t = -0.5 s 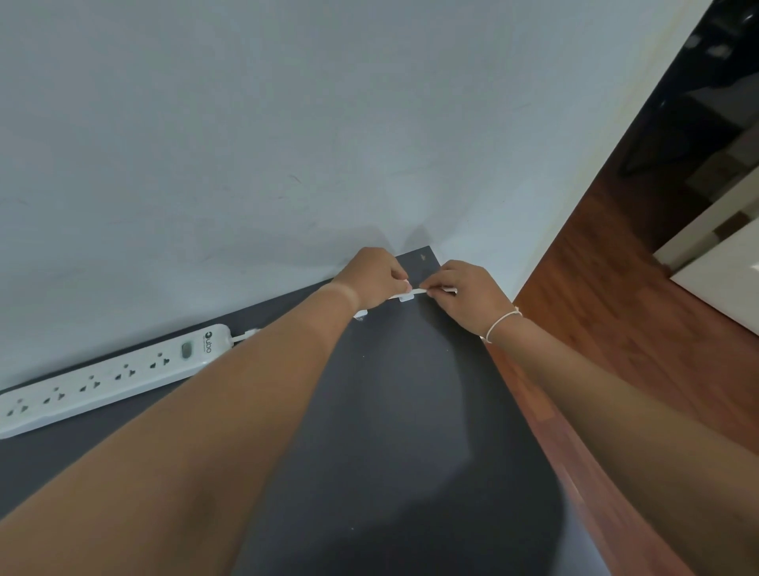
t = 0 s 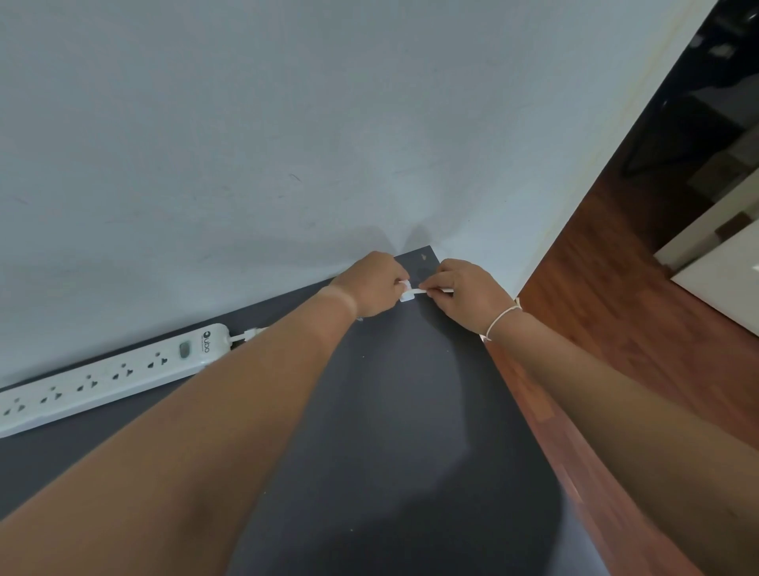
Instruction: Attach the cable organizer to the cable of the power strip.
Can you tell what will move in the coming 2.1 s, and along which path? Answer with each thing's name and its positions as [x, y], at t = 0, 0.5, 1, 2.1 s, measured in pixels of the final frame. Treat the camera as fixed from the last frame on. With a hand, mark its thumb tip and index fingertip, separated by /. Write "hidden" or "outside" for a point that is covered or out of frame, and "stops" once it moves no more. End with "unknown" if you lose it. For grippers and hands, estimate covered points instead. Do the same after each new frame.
white power cable: [419, 291] [416, 286] [416, 280] [375, 298]
white cable organizer clip: [407, 292] [407, 292] [404, 291] [363, 307]
left hand: [398, 279]/[386, 294] [392, 279]/[386, 298] [393, 286]/[384, 305] [38, 429]/[44, 369]
right hand: [432, 287]/[422, 285] [429, 278]/[418, 278] [429, 272]/[420, 265] [195, 370]/[190, 326]

